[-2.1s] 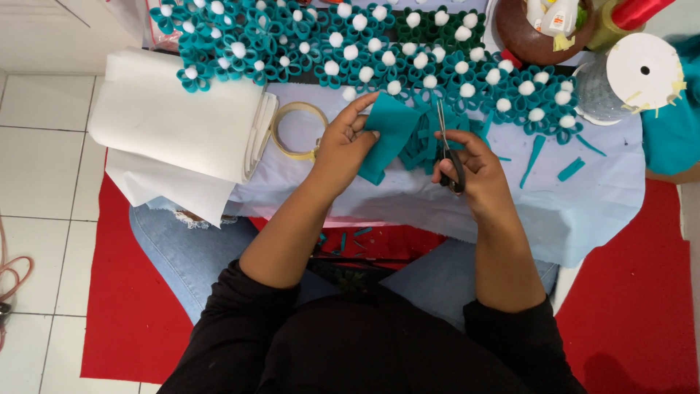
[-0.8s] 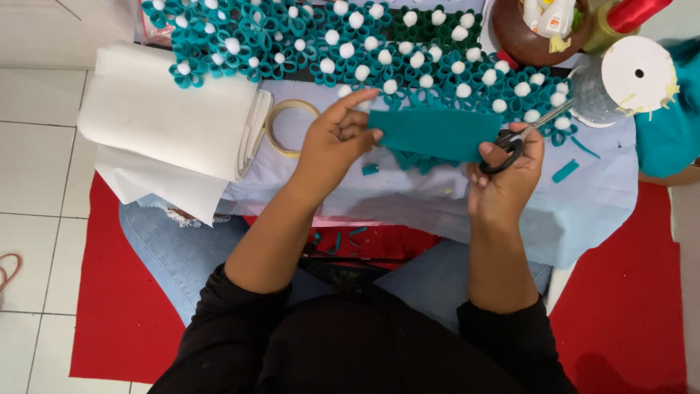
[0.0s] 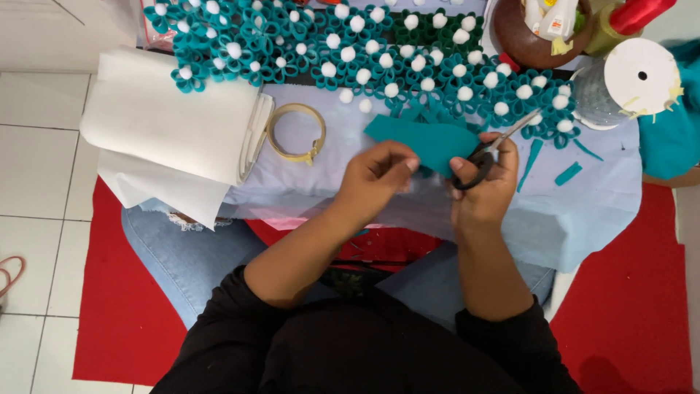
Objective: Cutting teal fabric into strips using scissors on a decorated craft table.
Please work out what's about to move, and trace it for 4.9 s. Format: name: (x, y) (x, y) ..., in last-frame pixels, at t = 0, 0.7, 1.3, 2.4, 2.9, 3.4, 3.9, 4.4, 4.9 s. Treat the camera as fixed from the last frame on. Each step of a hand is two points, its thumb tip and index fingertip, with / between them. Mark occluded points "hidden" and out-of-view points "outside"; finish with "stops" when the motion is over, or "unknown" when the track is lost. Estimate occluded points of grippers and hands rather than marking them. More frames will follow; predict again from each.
black-handled scissors: (493, 147) (485, 147) (428, 181) (509, 142) (503, 141) (481, 141) (517, 89) (464, 130) (416, 158)
teal fabric piece: (427, 140) (400, 154) (382, 140) (422, 144) (424, 140) (417, 152) (423, 109) (402, 106) (338, 98)
left hand: (415, 163)/(415, 155) (405, 165)/(388, 162) (369, 122)/(375, 115) (419, 135)/(428, 105) (417, 129)/(426, 101) (410, 146)/(422, 103) (388, 134)/(387, 83) (406, 140)/(362, 85) (366, 114)/(329, 59)
right hand: (452, 156)/(486, 139) (445, 164)/(475, 137) (413, 199)/(418, 180) (483, 140)/(495, 133) (479, 140)/(488, 133) (448, 151)/(467, 130) (482, 104)/(505, 87) (429, 130)/(455, 124) (393, 171)/(402, 145)

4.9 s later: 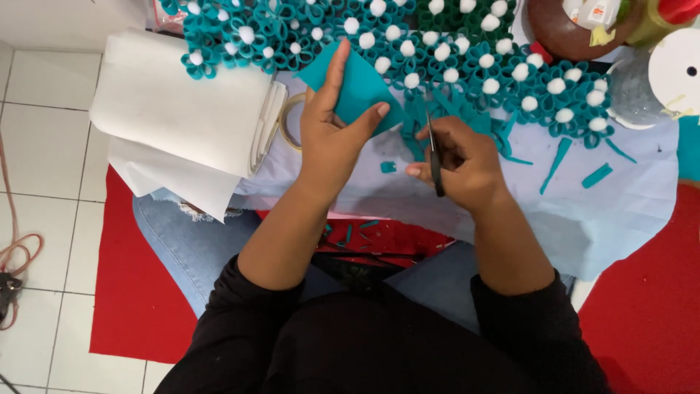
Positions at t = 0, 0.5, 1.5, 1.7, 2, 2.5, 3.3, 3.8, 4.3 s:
teal fabric piece: (353, 90) (368, 92) (373, 94) (373, 93) (374, 95) (386, 102) (395, 111) stops
left hand: (383, 107)/(345, 46) (404, 120)/(361, 51) (407, 128)/(369, 56) (406, 125)/(364, 55) (410, 130)/(373, 57) (418, 137)/(384, 62) (416, 137)/(401, 76) (411, 134)/(400, 79) (405, 128)/(394, 74)
right hand: (409, 168)/(420, 141) (407, 179)/(415, 156) (405, 174)/(415, 154) (405, 169)/(415, 152) (405, 169)/(415, 152) (418, 164)/(426, 150) (424, 167)/(431, 149) (412, 170)/(424, 155) (404, 170)/(420, 157)

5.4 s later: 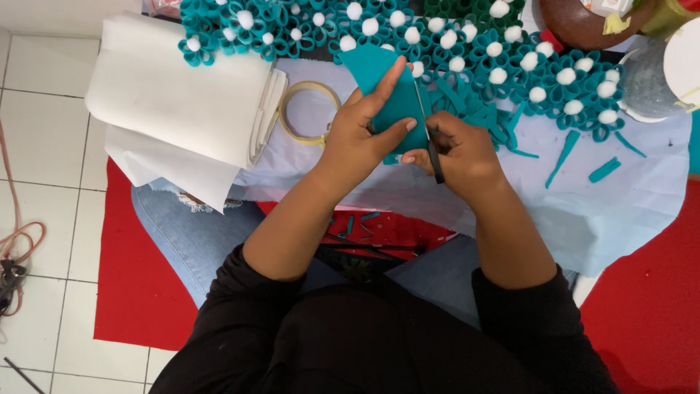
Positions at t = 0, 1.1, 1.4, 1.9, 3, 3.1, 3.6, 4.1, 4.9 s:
black-handled scissors: (429, 136) (444, 135) (450, 140) (500, 108) (532, 98) (530, 101) (469, 120) (516, 108) (496, 122)
teal fabric piece: (394, 98) (382, 90) (369, 75) (424, 146) (430, 99) (425, 97) (374, 108) (432, 123) (425, 136)
left hand: (411, 120)/(398, 61) (382, 102)/(381, 47) (378, 97)/(349, 32) (416, 161)/(438, 86) (366, 87)/(371, 52) (374, 96)/(367, 48) (376, 97)/(358, 41) (406, 111)/(396, 70) (437, 144)/(430, 98)
right hand: (404, 158)/(426, 146) (423, 154)/(422, 129) (457, 159)/(417, 136) (459, 113)/(479, 93) (488, 102)/(515, 93) (485, 102)/(512, 98) (432, 140)/(445, 123) (470, 109)/(497, 99) (453, 123)/(479, 117)

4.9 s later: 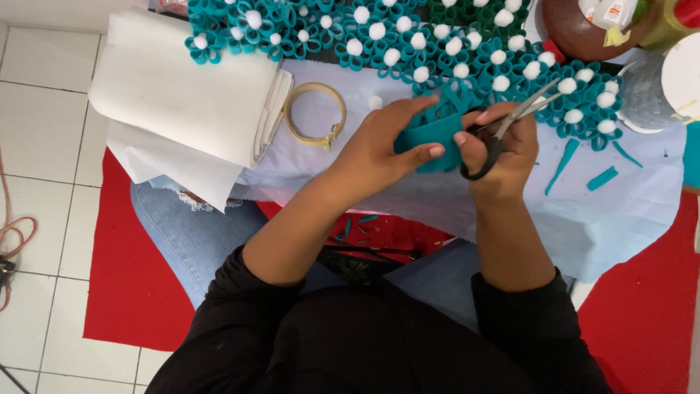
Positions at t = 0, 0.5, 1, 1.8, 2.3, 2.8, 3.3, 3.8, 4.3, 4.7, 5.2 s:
black-handled scissors: (502, 128) (506, 127) (474, 132) (488, 121) (432, 148) (431, 152) (431, 149) (431, 147) (436, 140) (438, 139) (442, 134)
teal fabric piece: (432, 140) (429, 123) (424, 134) (435, 129) (396, 90) (405, 98) (406, 97) (407, 95) (413, 106) (416, 111) (419, 113)
left hand: (444, 148)/(438, 102) (407, 120)/(396, 115) (401, 116)/(424, 87) (413, 124)/(438, 96) (399, 106)/(394, 65) (406, 115)/(403, 75) (407, 117)/(403, 74) (407, 115)/(402, 73) (416, 124)/(413, 82) (423, 127)/(418, 84) (423, 128)/(418, 85)
right hand: (459, 128)/(485, 123) (463, 121)/(490, 122) (440, 130)/(458, 126) (454, 117)/(474, 110) (402, 166)/(420, 154) (404, 167)/(418, 156) (404, 164)/(420, 157) (402, 163)/(419, 152) (407, 157)/(424, 145) (405, 158)/(448, 89) (409, 149)/(442, 103)

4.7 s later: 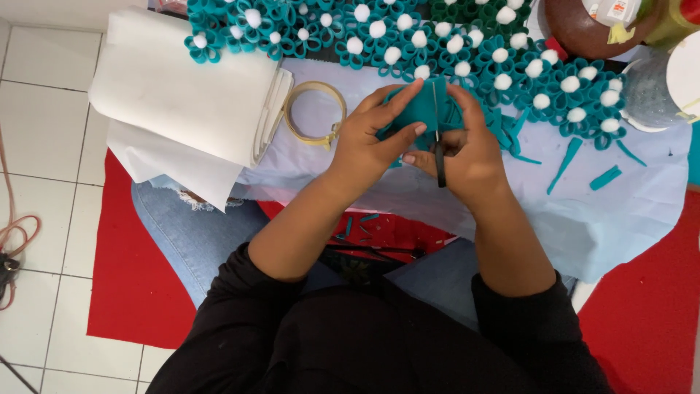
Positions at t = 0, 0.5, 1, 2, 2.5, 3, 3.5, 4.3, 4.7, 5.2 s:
black-handled scissors: (437, 138) (441, 132) (431, 149) (426, 149) (429, 144) (436, 139) (436, 135) (424, 152) stops
teal fabric piece: (416, 109) (418, 111) (392, 86) (400, 97) (408, 105) (415, 110) (414, 111) (389, 93) stops
left hand: (423, 126)/(417, 82) (423, 126)/(417, 83) (400, 107)/(389, 58) (408, 116)/(401, 68) (414, 122)/(410, 73) (423, 129)/(419, 77) (423, 129)/(418, 76) (398, 102)/(382, 52) (403, 106)/(386, 58) (401, 105)/(378, 57)
right hand: (404, 157)/(447, 87) (409, 147)/(441, 101) (401, 165)/(428, 98) (399, 166)/(426, 108) (401, 161)/(434, 92) (408, 155)/(441, 94) (411, 147)/(441, 96) (396, 165)/(411, 127) (397, 164)/(416, 145) (395, 164)/(412, 148)

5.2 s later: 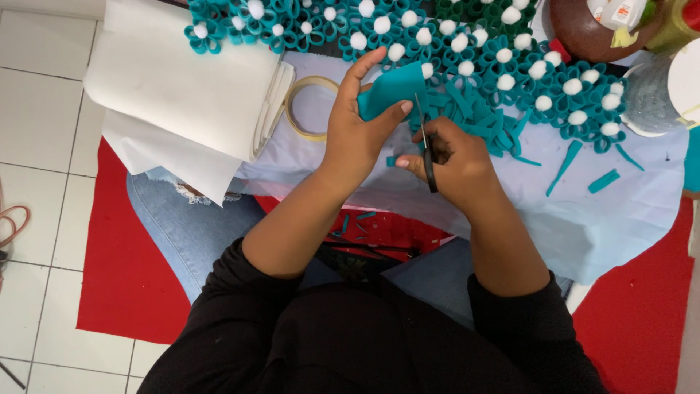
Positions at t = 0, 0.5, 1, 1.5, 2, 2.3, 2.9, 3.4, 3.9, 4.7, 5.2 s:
black-handled scissors: (427, 147) (425, 144) (430, 138) (434, 135) (436, 134) (438, 137) (441, 134) (463, 127) (483, 116) (424, 153) (428, 149)
teal fabric piece: (393, 91) (392, 91) (398, 98) (403, 107) (402, 106) (401, 105) (409, 114) (412, 111) (428, 119) (396, 88) (404, 94)
left hand: (407, 103)/(385, 53) (407, 102)/(383, 52) (413, 109)/(390, 54) (420, 116)/(401, 59) (421, 115)/(403, 57) (417, 114)/(401, 57) (427, 127)/(414, 64) (410, 121)/(414, 64) (415, 124)/(432, 65) (407, 106)/(395, 59) (414, 114)/(405, 65)
right hand: (398, 162)/(414, 146) (398, 163)/(416, 144) (401, 157)/(426, 135) (402, 152)/(434, 97) (406, 150)/(434, 130) (409, 150)/(426, 117) (413, 147)/(439, 100) (428, 135)/(447, 101) (447, 121)/(477, 93) (397, 167)/(411, 154) (400, 164)/(415, 153)

